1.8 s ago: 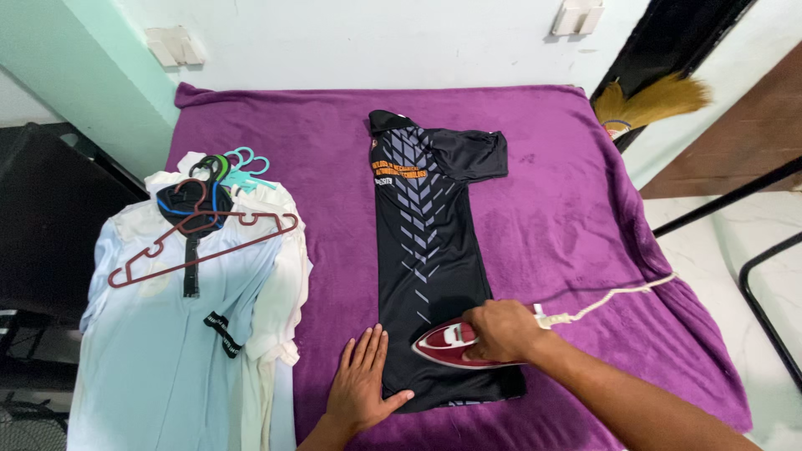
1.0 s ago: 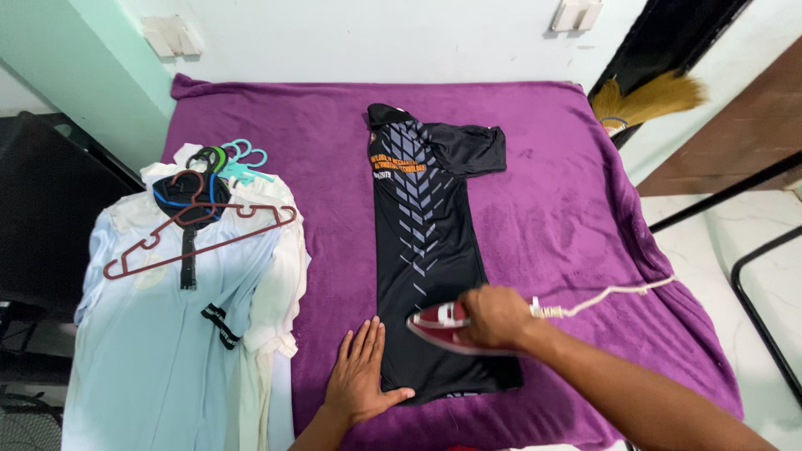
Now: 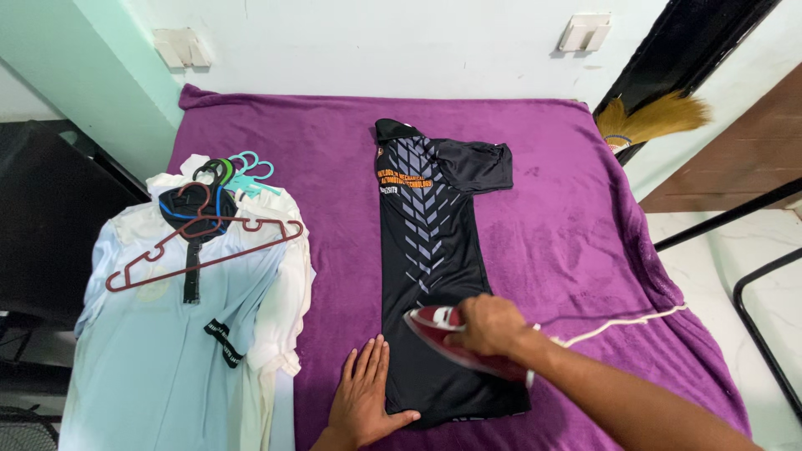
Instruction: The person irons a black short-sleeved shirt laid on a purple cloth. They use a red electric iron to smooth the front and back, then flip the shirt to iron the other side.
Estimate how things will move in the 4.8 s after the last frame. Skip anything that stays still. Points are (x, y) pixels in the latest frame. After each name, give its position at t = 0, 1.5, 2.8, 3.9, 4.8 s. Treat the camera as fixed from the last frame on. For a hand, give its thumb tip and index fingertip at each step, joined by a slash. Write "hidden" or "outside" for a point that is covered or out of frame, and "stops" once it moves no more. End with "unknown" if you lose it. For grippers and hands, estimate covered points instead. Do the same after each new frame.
red electric iron: (466, 341) (460, 297) (458, 289) (462, 302) (470, 280)
left hand: (419, 416)/(380, 342) (419, 376)/(383, 324) (420, 377)/(402, 330) (427, 341)/(398, 301) (431, 349)/(390, 300)
right hand: (447, 345)/(470, 324) (439, 274)/(463, 273) (446, 284)/(469, 269) (455, 296)/(474, 278) (460, 274)/(481, 260)

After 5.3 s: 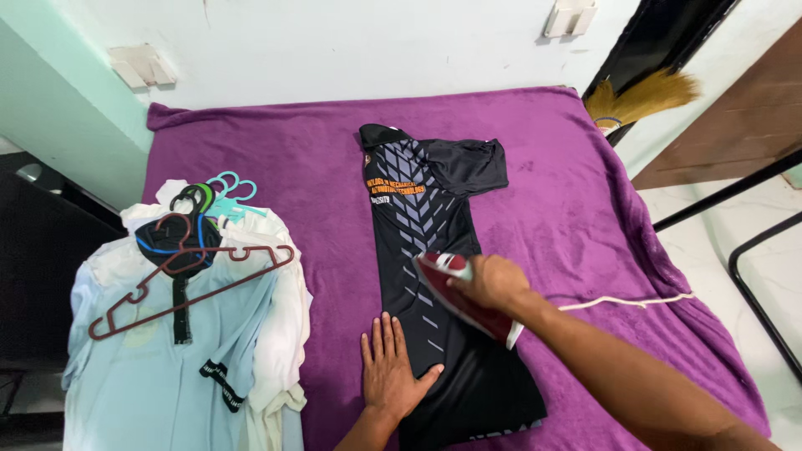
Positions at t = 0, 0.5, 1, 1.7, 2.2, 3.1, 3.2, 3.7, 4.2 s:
red electric iron: (466, 294) (460, 293) (475, 286) (443, 275) (470, 235) (425, 225) (423, 223) (421, 239) (417, 196)
left hand: (441, 366)/(390, 319) (441, 370)/(384, 324) (442, 370)/(385, 324) (419, 313)/(382, 280) stops
right hand: (449, 283)/(477, 273) (440, 275)/(470, 273) (453, 261)/(482, 265) (421, 260)/(443, 252) (453, 210)/(478, 211) (403, 205)/(430, 202) (402, 205)/(427, 202) (402, 222)/(429, 223) (395, 173)/(421, 174)

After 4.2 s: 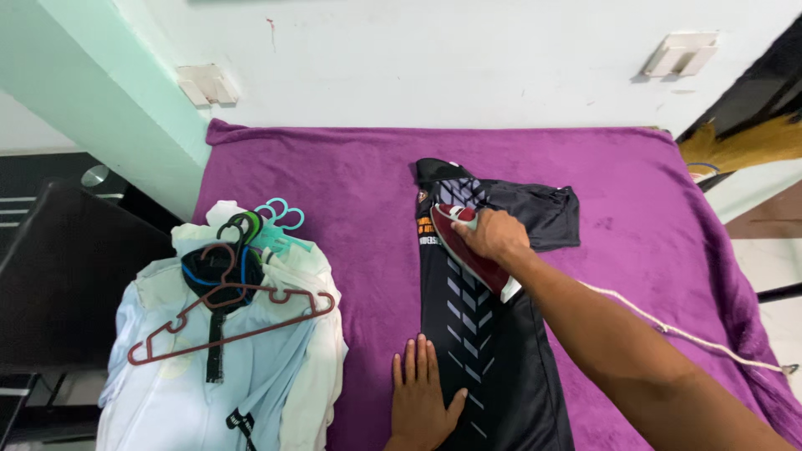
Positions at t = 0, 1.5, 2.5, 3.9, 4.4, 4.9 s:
red electric iron: (475, 249) (492, 326) (535, 371) outside outside outside
left hand: (464, 389)/(424, 343) (467, 417)/(438, 362) outside/(447, 422) outside outside outside
right hand: (453, 223)/(481, 223) (466, 309)/(496, 300) (509, 360)/(532, 340) outside/(557, 447) outside/(553, 439) outside/(563, 443)

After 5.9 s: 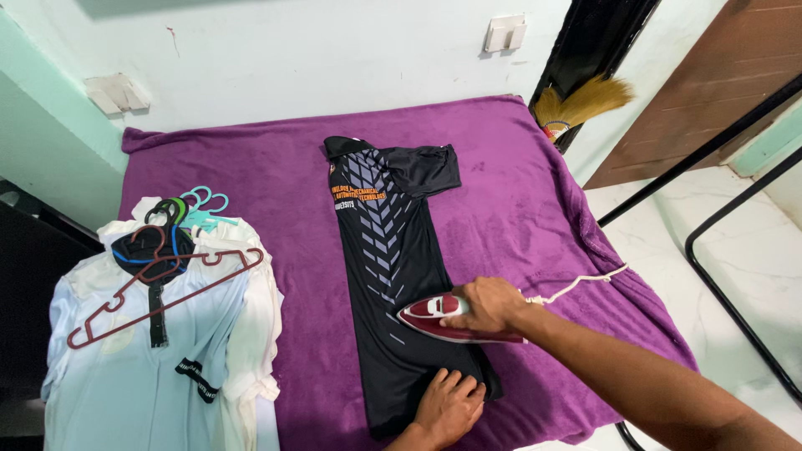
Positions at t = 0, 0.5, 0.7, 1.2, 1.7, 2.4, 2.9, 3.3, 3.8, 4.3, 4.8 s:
red electric iron: (456, 318) (459, 336) (457, 330) (440, 326) (433, 367) (448, 280) (402, 304) (425, 251) (394, 267) (414, 219) (385, 247)
left hand: (480, 405)/(479, 390) (478, 415)/(474, 396) (400, 398)/(396, 377) (371, 406)/(365, 384) (381, 409)/(364, 389) (399, 394)/(360, 359) (388, 354)/(346, 326) (387, 355)/(343, 329) (382, 311)/(343, 285) stops
right hand: (442, 326)/(453, 298) (442, 344)/(462, 317) (441, 339)/(447, 313) (418, 326)/(438, 301) (408, 374)/(429, 341) (424, 264)/(450, 260) (374, 299)/(401, 285) (401, 234)/(428, 235) (369, 253)/(399, 249) (395, 197)/(422, 203) (361, 232)/(386, 226)

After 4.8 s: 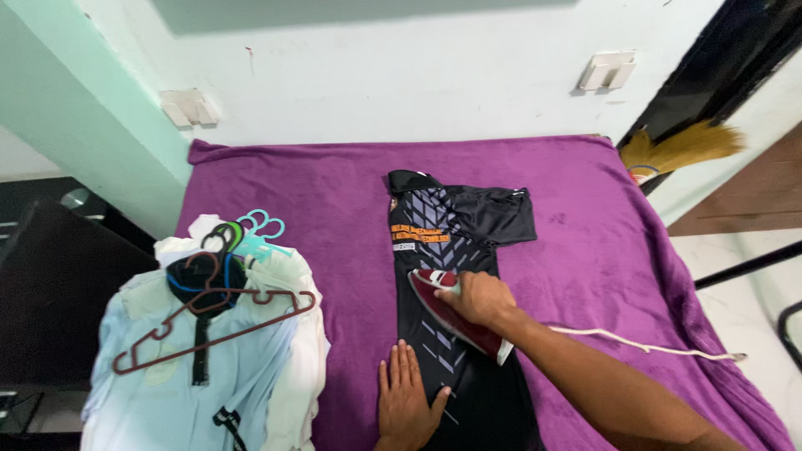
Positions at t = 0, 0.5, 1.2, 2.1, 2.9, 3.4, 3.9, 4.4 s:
red electric iron: (460, 312) (497, 252) (509, 246) (529, 225) (547, 206) (522, 228) (527, 207) (477, 212)
left hand: (448, 388)/(406, 347) (452, 385)/(407, 345) (443, 338)/(415, 300) (443, 259)/(421, 229) stops
right hand: (436, 293)/(461, 285) (480, 228)/(508, 243) (491, 219)/(521, 229) (513, 201)/(536, 212) (535, 178)/(560, 193) (506, 205)/(531, 219) (512, 183)/(539, 196) (458, 191)/(481, 194)

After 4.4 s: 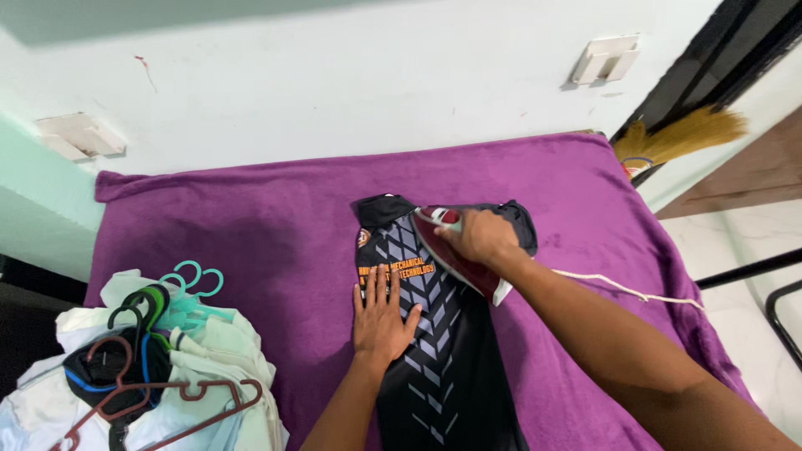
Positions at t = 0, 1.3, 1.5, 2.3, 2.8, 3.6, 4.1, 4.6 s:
red electric iron: (460, 252) (550, 243) (519, 261) (542, 240) (486, 248) (467, 295) (462, 333) (454, 317)
left hand: (419, 305)/(393, 270) (420, 304)/(389, 268) (422, 303)/(389, 267) (422, 304)/(389, 267) (420, 304)/(387, 267) (396, 304)/(369, 274) (384, 307)/(364, 279) (405, 356)/(366, 321)
right hand: (436, 229)/(464, 225) (534, 215)/(566, 225) (503, 239)/(536, 253) (527, 214)/(559, 222) (467, 220)/(497, 227) (442, 285)/(472, 270) (435, 326)/(462, 302) (428, 309)/(458, 291)

